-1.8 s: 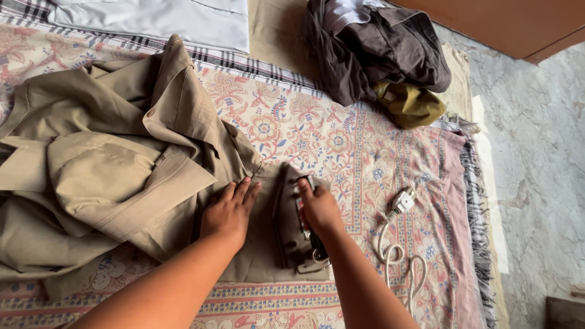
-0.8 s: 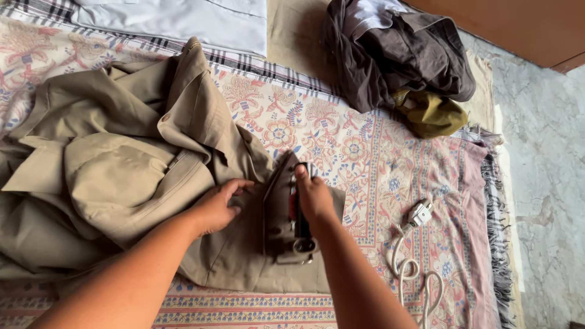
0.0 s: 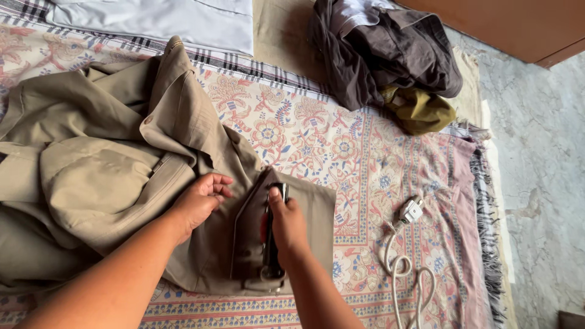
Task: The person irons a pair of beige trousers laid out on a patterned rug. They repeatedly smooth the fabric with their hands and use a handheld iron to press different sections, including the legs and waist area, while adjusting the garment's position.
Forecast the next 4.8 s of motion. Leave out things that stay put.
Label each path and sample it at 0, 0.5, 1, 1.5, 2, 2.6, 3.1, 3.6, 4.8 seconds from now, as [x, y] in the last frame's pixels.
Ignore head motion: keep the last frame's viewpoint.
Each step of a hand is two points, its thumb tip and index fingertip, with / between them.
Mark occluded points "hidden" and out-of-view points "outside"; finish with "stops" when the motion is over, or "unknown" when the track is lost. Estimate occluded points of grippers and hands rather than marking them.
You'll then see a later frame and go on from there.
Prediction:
dark metal clothes iron: [260, 233] [265, 211] [261, 204] [247, 234] [244, 255] [234, 269] [228, 259] [226, 261] [274, 277]
left hand: [221, 201]/[231, 184] [216, 203]/[230, 188] [218, 204]/[231, 190] [218, 204]/[231, 191] [203, 223]/[210, 211] [189, 230]/[214, 217] [197, 226]/[214, 212] [194, 226]/[211, 212] [215, 241]/[211, 211]
right hand: [274, 187]/[271, 208] [284, 167]/[279, 187] [277, 157]/[277, 178] [276, 187]/[268, 208] [274, 211]/[265, 231] [268, 221]/[256, 238] [260, 218]/[248, 235] [252, 217]/[243, 239] [296, 232]/[290, 255]

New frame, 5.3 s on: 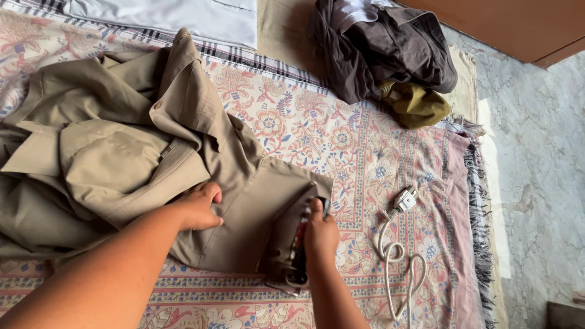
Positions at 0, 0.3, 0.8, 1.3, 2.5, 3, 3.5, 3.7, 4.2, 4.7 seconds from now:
dark metal clothes iron: [292, 239] [310, 251] [296, 252] [315, 203] [303, 204] [273, 195] [312, 206] [311, 227] [268, 232] [234, 247]
left hand: [219, 224]/[216, 200] [219, 224]/[217, 199] [210, 226]/[215, 201] [218, 229]/[216, 200] [220, 226]/[215, 200] [198, 216]/[215, 199] [196, 216]/[215, 200] [197, 215]/[215, 200] [196, 209]/[215, 198] [207, 210]/[215, 200]
right hand: [317, 201]/[308, 219] [341, 215]/[331, 236] [305, 217]/[307, 239] [332, 163]/[331, 184] [312, 164]/[312, 183] [279, 153]/[283, 177] [332, 164]/[330, 188] [331, 191]/[329, 214] [285, 192]/[282, 213] [254, 204]/[246, 223]

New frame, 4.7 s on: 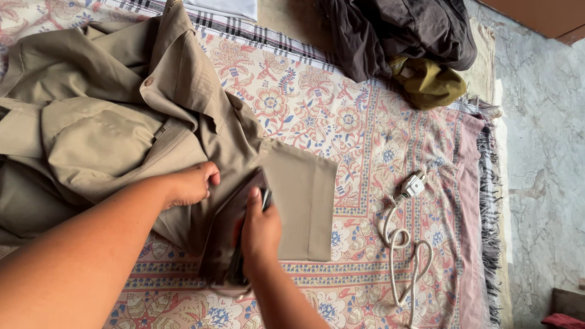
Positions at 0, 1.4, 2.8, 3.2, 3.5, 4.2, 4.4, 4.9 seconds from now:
dark metal clothes iron: [234, 234] [340, 222] [430, 138] [436, 139] stops
beige garment: [135, 142] [137, 148] [161, 139] [162, 139] [165, 137] [148, 134] [114, 139] [193, 167]
left hand: [206, 195]/[214, 185] [228, 209]/[216, 178] [224, 208]/[216, 180] [216, 258]/[230, 235] [212, 244]/[219, 238] [224, 199]/[214, 189] [221, 200]/[213, 193] [256, 131]/[254, 121]
right hand: [255, 189]/[247, 208] [346, 186]/[347, 206] [414, 164]/[421, 163] [321, 233]/[318, 222] [297, 267]/[296, 242] [301, 222]/[294, 210] [268, 271]/[260, 266] [339, 195]/[339, 193]

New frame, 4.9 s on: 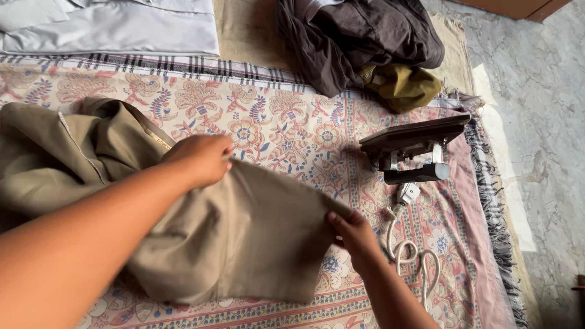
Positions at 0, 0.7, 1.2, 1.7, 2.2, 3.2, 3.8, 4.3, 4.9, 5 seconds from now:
dark metal clothes iron: [413, 148] [413, 148] [413, 148] [413, 148] [413, 148] [413, 148] [413, 148] [400, 135] [340, 237] [340, 229]
beige garment: [169, 215] [158, 196] [158, 202] [158, 197] [157, 199] [150, 199] [156, 198] [159, 196] [156, 196] [153, 200]
left hand: [229, 165]/[226, 155] [254, 259]/[262, 239] [262, 289]/[257, 281] [265, 301]/[259, 296] [252, 239]/[257, 219] [267, 276]/[273, 258] [257, 313]/[267, 284] [274, 279]/[264, 260] [266, 274]/[261, 270] [262, 276]/[261, 269]
right hand: [332, 214]/[332, 211] [344, 229]/[363, 222] [346, 236]/[367, 227] [291, 254]/[296, 225] [274, 232]/[281, 198] [284, 250]/[292, 218] [415, 178]/[429, 168] [412, 141]/[414, 141] [369, 194]/[360, 212] [366, 185]/[358, 203]

